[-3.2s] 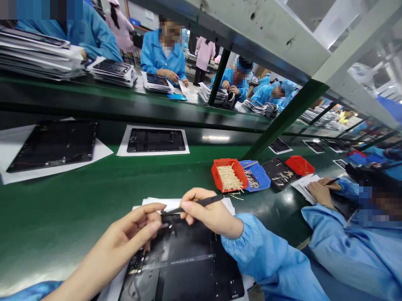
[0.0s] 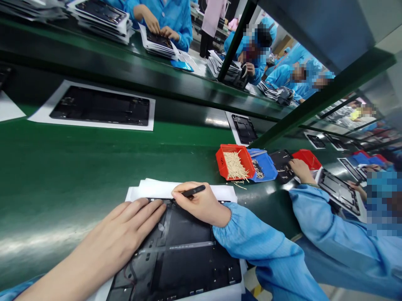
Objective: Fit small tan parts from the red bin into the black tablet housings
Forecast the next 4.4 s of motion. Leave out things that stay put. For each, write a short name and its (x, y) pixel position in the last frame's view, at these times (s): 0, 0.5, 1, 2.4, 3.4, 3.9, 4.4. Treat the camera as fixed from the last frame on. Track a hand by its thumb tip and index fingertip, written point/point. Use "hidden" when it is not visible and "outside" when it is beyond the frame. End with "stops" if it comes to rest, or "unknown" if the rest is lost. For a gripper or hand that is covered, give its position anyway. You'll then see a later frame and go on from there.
black tweezers: (190, 192) (192, 190) (191, 189) (198, 190) (202, 200) (199, 205) (197, 207)
left hand: (141, 226)/(165, 208) (146, 220)/(172, 201) (152, 222)/(169, 204) (159, 221)/(174, 204) (160, 218)/(173, 202) (159, 218)/(175, 201) (161, 218)/(166, 209)
right hand: (172, 194)/(170, 199) (176, 192)/(175, 198) (176, 192)/(173, 197) (181, 192)/(180, 196) (185, 197)/(185, 205) (183, 203)/(181, 206) (181, 205)/(179, 208)

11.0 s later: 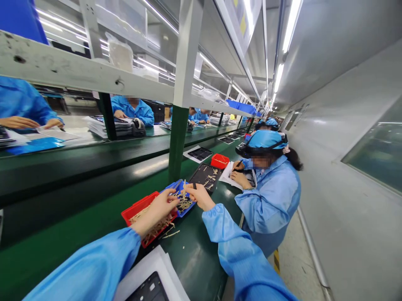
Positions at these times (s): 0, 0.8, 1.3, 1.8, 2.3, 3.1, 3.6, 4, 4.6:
black tweezers: (195, 186) (199, 183) (194, 186) (191, 187) (178, 201) (176, 208) (178, 207) (175, 207) (165, 223)
small flex strip with tan backing: (183, 191) (186, 187) (184, 187) (177, 191) (170, 197) (168, 203) (164, 208) (160, 214) (154, 222)
left hand: (182, 196)/(179, 196) (185, 187)/(183, 187) (182, 188)/(181, 189) unknown
right hand: (182, 187)/(184, 192) (187, 181)/(189, 185) (187, 186)/(186, 190) (179, 188)/(178, 195) (166, 205)/(167, 213) (167, 209)/(172, 218) (166, 209)/(170, 217) (163, 210)/(165, 215) (157, 222)/(152, 222)

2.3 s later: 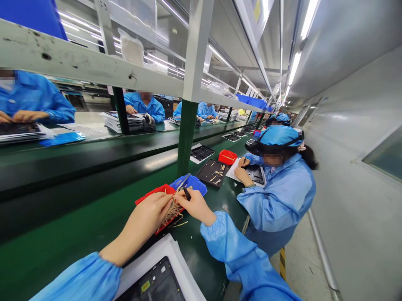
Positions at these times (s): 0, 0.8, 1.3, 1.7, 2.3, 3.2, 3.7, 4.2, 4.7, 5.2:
black tweezers: (187, 194) (185, 200) (186, 199) (183, 199) (174, 214) (156, 240) (137, 277) outside outside outside
small flex strip with tan backing: (178, 189) (176, 195) (173, 200) (169, 204) (164, 211) outside outside outside outside outside
left hand: (173, 200)/(174, 202) (170, 201)/(175, 202) (169, 203)/(170, 207) (174, 213)/(165, 222) (169, 209)/(163, 218) outside outside outside outside outside
right hand: (175, 197)/(176, 204) (176, 201)/(181, 209) (175, 200)/(179, 208) (172, 201)/(174, 205) (166, 212)/(162, 212) (132, 242)/(132, 258) outside/(108, 300) outside outside outside

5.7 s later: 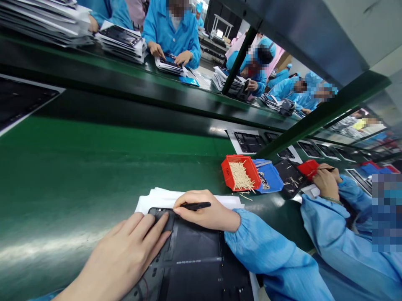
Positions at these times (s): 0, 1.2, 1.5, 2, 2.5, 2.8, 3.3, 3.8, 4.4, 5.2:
black tweezers: (192, 207) (190, 208) (195, 206) (202, 206) (203, 205) (202, 207) (197, 224) (202, 210) (202, 213) (207, 208)
left hand: (164, 234)/(165, 219) (165, 233)/(167, 215) (165, 231)/(165, 213) (148, 239)/(171, 222) (158, 236)/(173, 215) (160, 235)/(174, 214) (154, 235)/(178, 215) (160, 232)/(177, 215) (165, 230)/(178, 214) (166, 231)/(181, 215)
right hand: (173, 211)/(175, 215) (173, 210)/(173, 217) (180, 206)/(180, 214) (186, 207)/(184, 213) (186, 205)/(183, 210) (186, 206)/(183, 212) (183, 217)/(179, 223) (186, 208)/(183, 213) (187, 211)/(186, 218) (192, 206)/(188, 211)

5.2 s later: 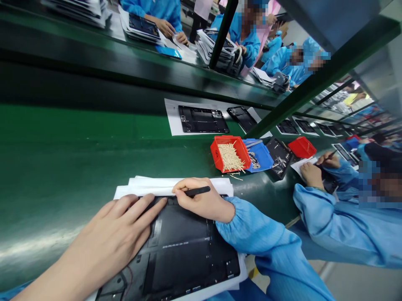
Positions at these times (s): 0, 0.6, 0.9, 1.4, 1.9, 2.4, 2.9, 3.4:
black tweezers: (193, 192) (189, 204) (198, 202) (191, 206) (198, 202) (191, 208) (180, 202) (186, 199)
left hand: (150, 219)/(166, 201) (149, 218)/(165, 198) (148, 219)/(163, 199) (147, 219)/(158, 204) (146, 219)/(158, 205) (147, 214)/(151, 193) (153, 199)/(157, 198) (145, 198)/(156, 199)
right hand: (175, 192)/(172, 197) (173, 202)/(169, 205) (178, 199)/(177, 204) (173, 205)/(171, 208) (178, 197)/(179, 204) (172, 207)/(170, 210) (159, 204)/(159, 207) (163, 201)/(165, 203)

